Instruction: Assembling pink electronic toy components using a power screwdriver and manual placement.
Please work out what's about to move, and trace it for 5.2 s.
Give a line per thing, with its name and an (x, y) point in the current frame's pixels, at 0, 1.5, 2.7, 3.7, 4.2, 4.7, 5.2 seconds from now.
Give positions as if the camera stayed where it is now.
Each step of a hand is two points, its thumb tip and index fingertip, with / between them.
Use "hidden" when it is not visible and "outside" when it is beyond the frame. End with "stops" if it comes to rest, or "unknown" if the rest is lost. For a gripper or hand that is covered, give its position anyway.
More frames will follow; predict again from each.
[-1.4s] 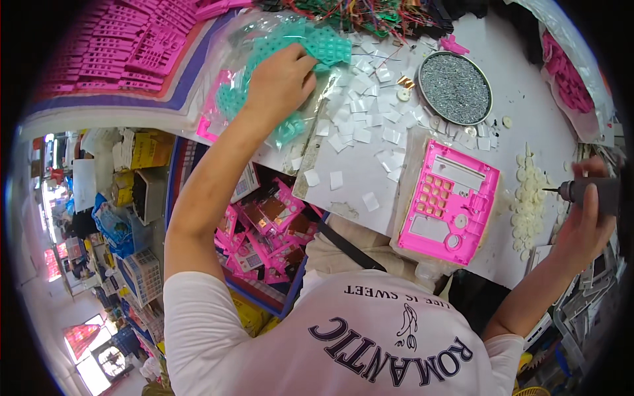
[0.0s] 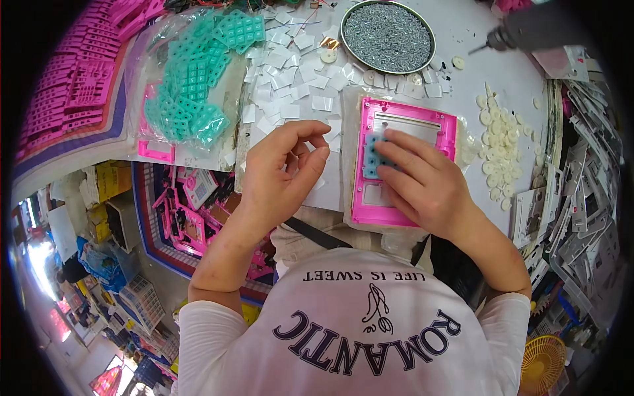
brown circuit board with wires: hidden outside (285, 116) (292, 131) (316, 139) (410, 255) (404, 172)
right hand: (391, 192)/(385, 169) (390, 221)/(388, 200) (440, 131)/(423, 120) (370, 121)/(365, 113) (434, 173)/(428, 162) (424, 282)/(419, 225) (418, 176)/(405, 130)

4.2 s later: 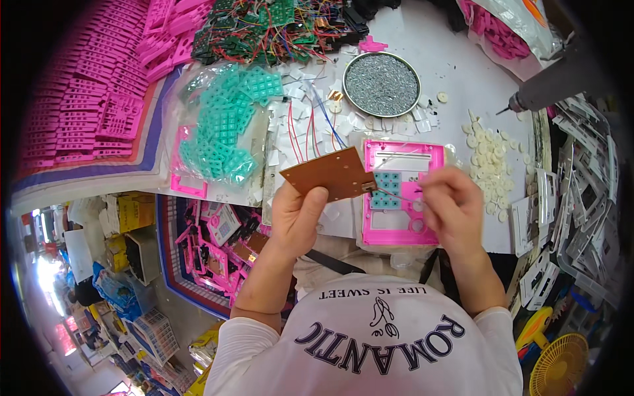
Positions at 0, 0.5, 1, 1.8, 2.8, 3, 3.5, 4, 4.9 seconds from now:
gray power screwdriver: (555, 81) (555, 81) (555, 81) (555, 81) (555, 81) (555, 81) (555, 81) (522, 89) (520, 161)
brown circuit board with wires: (329, 175) (412, 265) (405, 198) (395, 189) (390, 188) (388, 187) (386, 191) (393, 189) (393, 189)
white-backed copper foil piece: hidden hidden (388, 239) (379, 231) stops
left hand: (316, 191)/(328, 162) (385, 273)/(394, 252) (378, 276)/(382, 214) (363, 287)/(380, 230) (365, 254)/(381, 211) (366, 242)/(377, 212) (373, 92)/(365, 88) (413, 168)/(406, 162) (425, 191)/(423, 182)
right hand: (426, 195)/(420, 186) (427, 286)/(417, 238) (414, 199)/(399, 162) (402, 181)/(388, 145) (392, 233)/(387, 191) (395, 236)/(388, 191) (403, 228)/(394, 189) (498, 86)/(485, 41) (500, 184)/(497, 86)

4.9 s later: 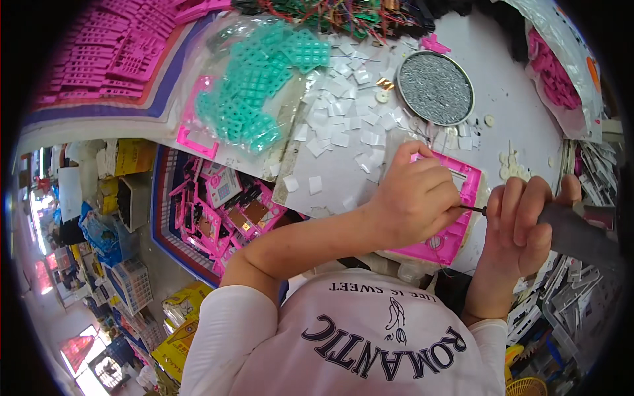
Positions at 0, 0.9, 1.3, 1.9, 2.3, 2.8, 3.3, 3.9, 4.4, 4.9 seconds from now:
gray power screwdriver: (570, 233) (551, 201) (541, 213) (541, 205) (542, 257) (525, 253) (533, 244) (512, 201) (531, 248) (508, 267)
left hand: (455, 211)/(457, 203) (423, 73)/(406, 73) (432, 116)/(428, 110) (417, 215)/(415, 212) (415, 219)/(413, 217) (412, 222)/(408, 218) (410, 222)/(401, 219) (391, 194)/(376, 194) (408, 215)/(407, 210) (388, 245)/(387, 235)
right hand: (546, 245)/(564, 146) (498, 192)/(503, 159) (480, 203)/(490, 177) (466, 195)/(480, 178) (534, 309)/(539, 250) (508, 305)/(512, 244) (497, 261)/(494, 208) (404, 188)/(430, 176) (496, 281)/(490, 225) (433, 266)/(450, 236)

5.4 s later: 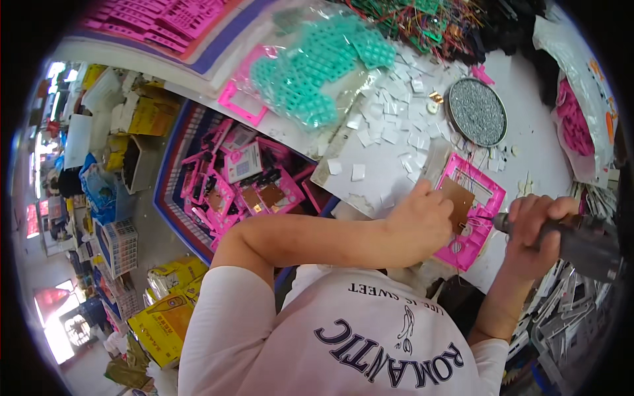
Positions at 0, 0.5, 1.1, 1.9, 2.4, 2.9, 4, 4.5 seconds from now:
gray power screwdriver: (570, 241) (598, 148) stops
white-backed copper foil piece: (433, 230) (434, 222) (434, 226) (445, 217) (452, 210) (452, 216) stops
left hand: (425, 238)/(427, 233) (433, 211)/(433, 208) (418, 227)/(427, 221) (434, 220)/(437, 212) (438, 211)/(441, 205) (436, 216)/(443, 210) stops
right hand: (551, 250)/(552, 201) (463, 228)/(469, 211) (438, 239)/(440, 230) (449, 220)/(454, 215) (455, 219)/(459, 214) (452, 219)/(456, 217) (450, 223)/(456, 223) (453, 224)/(457, 226)

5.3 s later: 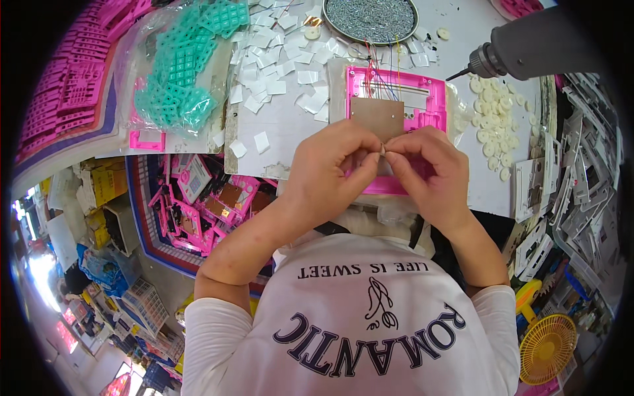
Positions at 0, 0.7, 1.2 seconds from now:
white-backed copper foil piece: (382, 150) (365, 169) hidden
right hand: (390, 161)/(392, 151) (384, 184)/(379, 168) (383, 184)/(375, 170)

